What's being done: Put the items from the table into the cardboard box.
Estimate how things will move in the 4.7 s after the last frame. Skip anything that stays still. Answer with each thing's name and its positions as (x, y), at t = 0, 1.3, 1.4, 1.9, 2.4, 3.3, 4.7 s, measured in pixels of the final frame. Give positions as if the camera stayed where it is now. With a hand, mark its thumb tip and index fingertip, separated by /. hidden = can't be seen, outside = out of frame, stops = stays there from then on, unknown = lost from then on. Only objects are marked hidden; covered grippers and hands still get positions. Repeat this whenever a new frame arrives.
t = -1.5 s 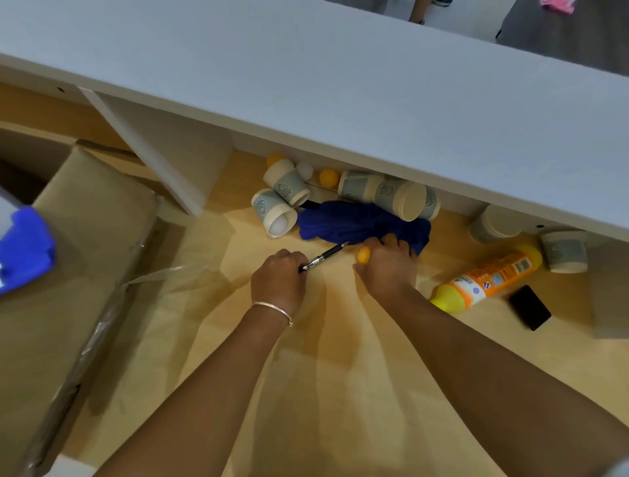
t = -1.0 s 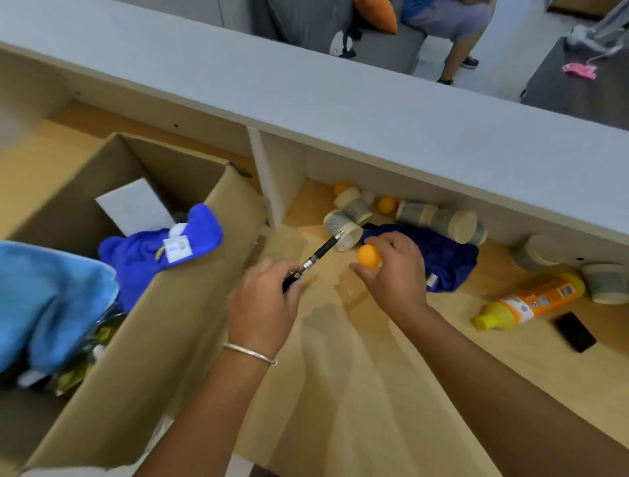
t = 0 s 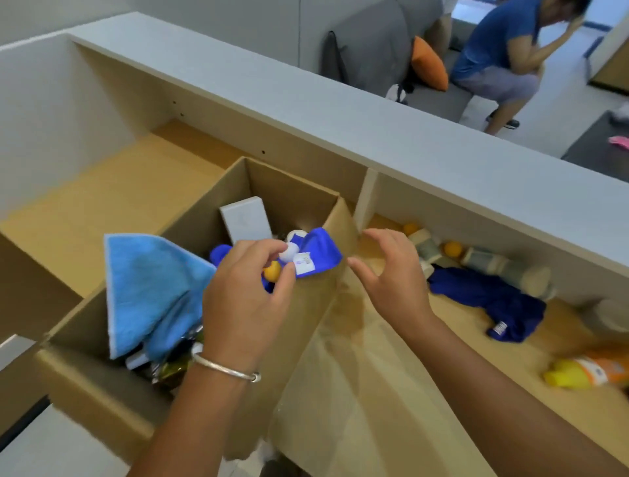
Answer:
blue and white paper cup: (426, 269) (408, 271) (411, 277) (368, 298) (221, 292) hidden (225, 352)
stack of paper cups: (425, 245) (417, 245) (421, 246) (385, 238) (270, 245) hidden (237, 241)
dark blue cloth: (488, 298) (488, 298) (488, 298) (488, 298) (488, 298) (488, 298) (415, 286)
orange and yellow bottle: (595, 371) (595, 371) (595, 371) (595, 371) (595, 371) (595, 371) (460, 299)
left hand: (288, 263)/(288, 249) (396, 271)/(397, 257) (397, 277)/(399, 260) (348, 291)/(357, 265) (210, 290)/(194, 257) (528, 368)/(524, 330) (406, 258)/(419, 244)
right hand: (349, 259)/(364, 233) (421, 250)/(424, 244) (425, 252)/(431, 240) (398, 255)/(416, 215) (296, 247)/(309, 201) (608, 426)/(628, 393) (459, 320)/(472, 282)

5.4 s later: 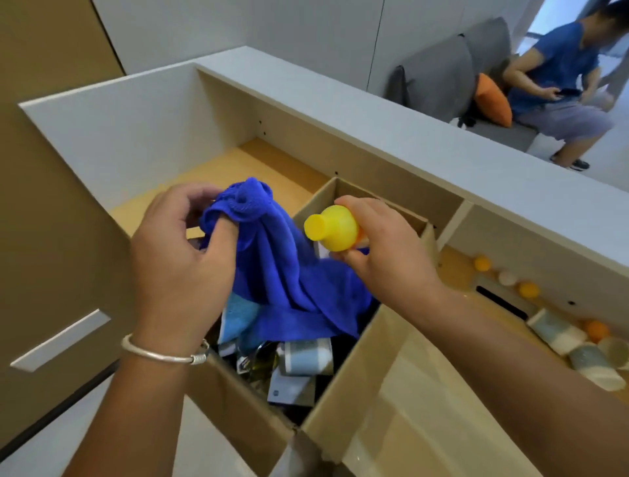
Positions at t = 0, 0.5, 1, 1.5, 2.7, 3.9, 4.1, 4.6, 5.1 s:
dark blue cloth: (275, 261) (250, 311) stops
orange and yellow bottle: (339, 228) (339, 243) stops
blue and white paper cup: (556, 331) (556, 331) (556, 331) (507, 347) (348, 284) hidden hidden hidden hidden
blue and white paper cup: (597, 366) (597, 366) (597, 366) (597, 366) (422, 236) hidden hidden hidden (376, 259)
blue and white paper cup: (616, 352) (616, 352) (616, 352) (616, 352) (616, 352) (616, 352) (616, 352) outside (579, 339)
blue and white paper cup: outside outside outside outside outside outside outside outside (597, 344)
left hand: (231, 208)/(231, 192) (371, 305)/(362, 259) (609, 407)/(609, 355) (546, 381)/(538, 351) (333, 281)/(354, 252) outside outside outside (574, 355)/(572, 318)
right hand: (333, 252)/(332, 208) (419, 306)/(426, 270) outside (628, 409)/outside (419, 253)/(445, 220) outside outside outside outside

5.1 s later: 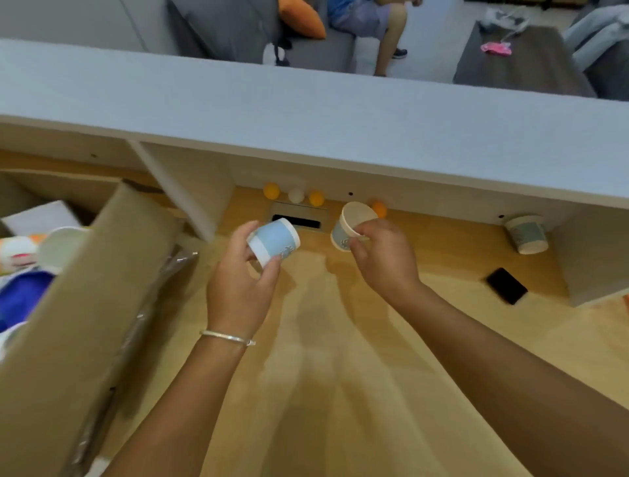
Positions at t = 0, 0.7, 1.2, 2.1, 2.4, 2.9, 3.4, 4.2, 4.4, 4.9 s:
blue and white paper cup: (273, 241) outside outside stops
blue and white paper cup: (352, 225) (35, 203) (10, 305) stops
blue and white paper cup: (527, 234) (527, 234) (527, 234) (527, 234) (523, 229) (493, 238) (374, 245) (11, 259) (13, 252) (13, 252)
orange ping-pong ball: (378, 208) (378, 208) (378, 208) (378, 208) (385, 218) (397, 234) (273, 269) outside outside outside
left hand: (278, 258)/(258, 223) outside outside (398, 236)/(387, 206) (394, 221)/(390, 203) (408, 240)/(404, 217) (289, 276)/(277, 250) outside outside (189, 252)/(176, 217)
right hand: (354, 239)/(353, 235) outside (123, 244)/(121, 218) (511, 261)/(526, 241) (517, 239)/(528, 221) (494, 250)/(504, 226) (373, 268)/(384, 234) outside (10, 266)/(29, 229) (254, 233)/(270, 206)

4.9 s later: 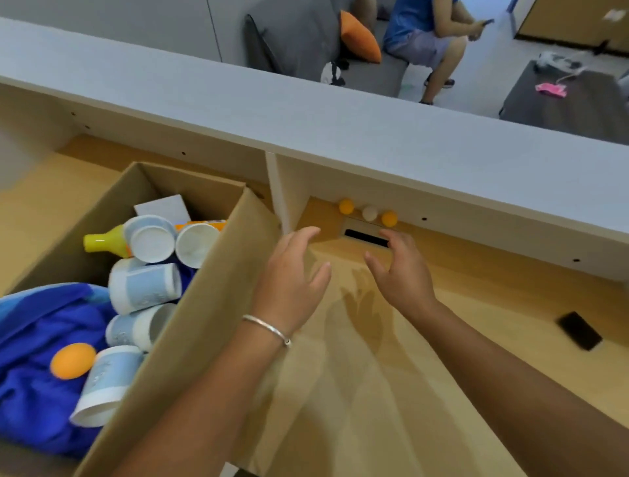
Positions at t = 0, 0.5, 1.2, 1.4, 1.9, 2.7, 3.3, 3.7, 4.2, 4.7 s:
white ping-pong ball: (370, 212) (370, 212) (377, 217) (378, 217) (394, 221) (444, 236) (310, 269) (97, 331) stops
orange ping-pong ball: (389, 218) (389, 218) (385, 229) (385, 231) (394, 244) (452, 254) (343, 248) (172, 245) (201, 247) (201, 247)
left hand: (327, 261)/(318, 227) (372, 233)/(369, 210) (365, 223)/(369, 215) (365, 227)/(371, 211) (366, 228)/(372, 218) (442, 240)/(448, 230) (320, 270)/(309, 247) (69, 343)/(33, 309) (236, 287)/(212, 245) (333, 265)/(325, 232)
right hand: (368, 250)/(382, 227) (400, 244)/(406, 223) (389, 234)/(384, 220) (387, 233)/(382, 220) (391, 245)/(391, 232) (451, 259)/(448, 244) (334, 248)/(337, 233) (135, 246)/(144, 209) (321, 244)/(331, 219) (359, 238)/(364, 217)

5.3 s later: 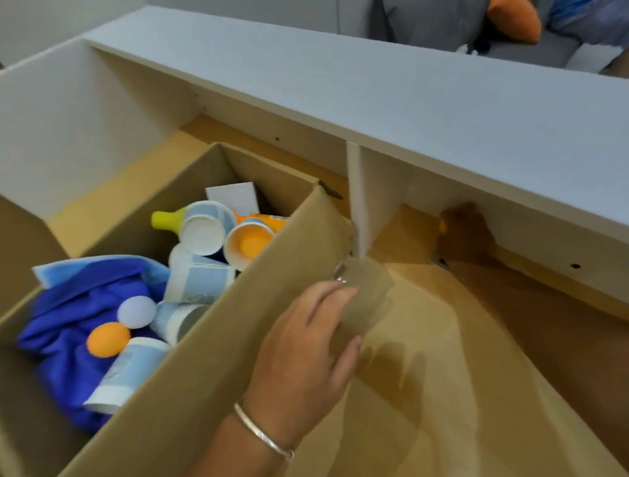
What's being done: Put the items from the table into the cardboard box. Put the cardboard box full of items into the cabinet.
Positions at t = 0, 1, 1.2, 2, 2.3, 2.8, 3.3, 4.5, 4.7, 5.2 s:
orange ping-pong ball: (443, 226) (220, 212) (243, 194) hidden hidden hidden hidden hidden hidden hidden
cardboard box: (187, 315) (187, 315) (187, 315) (181, 345) (194, 358) outside hidden hidden hidden hidden
left hand: (358, 337)/(355, 287) outside outside (12, 394)/outside (14, 367)/(6, 304) (22, 426)/(31, 349) outside unknown
right hand: (441, 250)/(446, 228) (210, 188)/(218, 146) (246, 163)/(251, 129) (312, 232)/(302, 197) (334, 314)/(334, 263) outside unknown

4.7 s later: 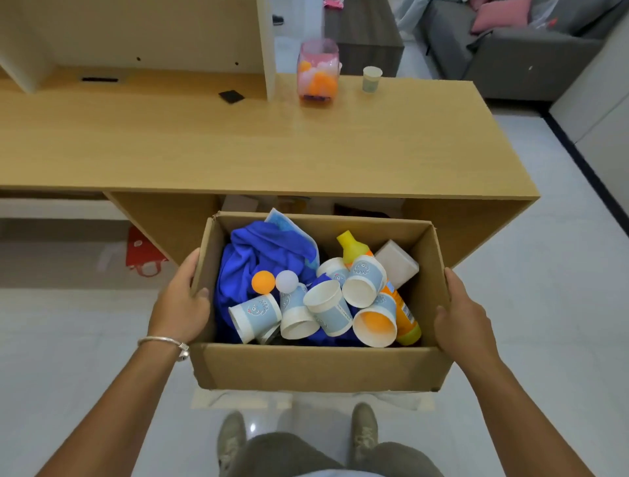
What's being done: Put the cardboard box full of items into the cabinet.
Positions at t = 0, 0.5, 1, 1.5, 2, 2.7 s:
cardboard box: (320, 303) (372, 302) (350, 312) (333, 313) (330, 298) (328, 270)
open white carton: hidden (373, 247) (373, 247) (373, 247) (374, 251) (378, 230)
black plastic bag: hidden (350, 226) (350, 226) (350, 226) (350, 226) (351, 210)
left hand: (203, 289)/(202, 246) (280, 305)/(277, 273) (288, 316)/(284, 294) (288, 314)/(286, 297) (288, 294)/(286, 278) (287, 266)/(286, 252)
right hand: (438, 302)/(449, 270) (457, 302)/(456, 286) (409, 316)/(411, 306) (374, 311)/(376, 311) (370, 296)/(372, 294) (362, 264)/(367, 264)

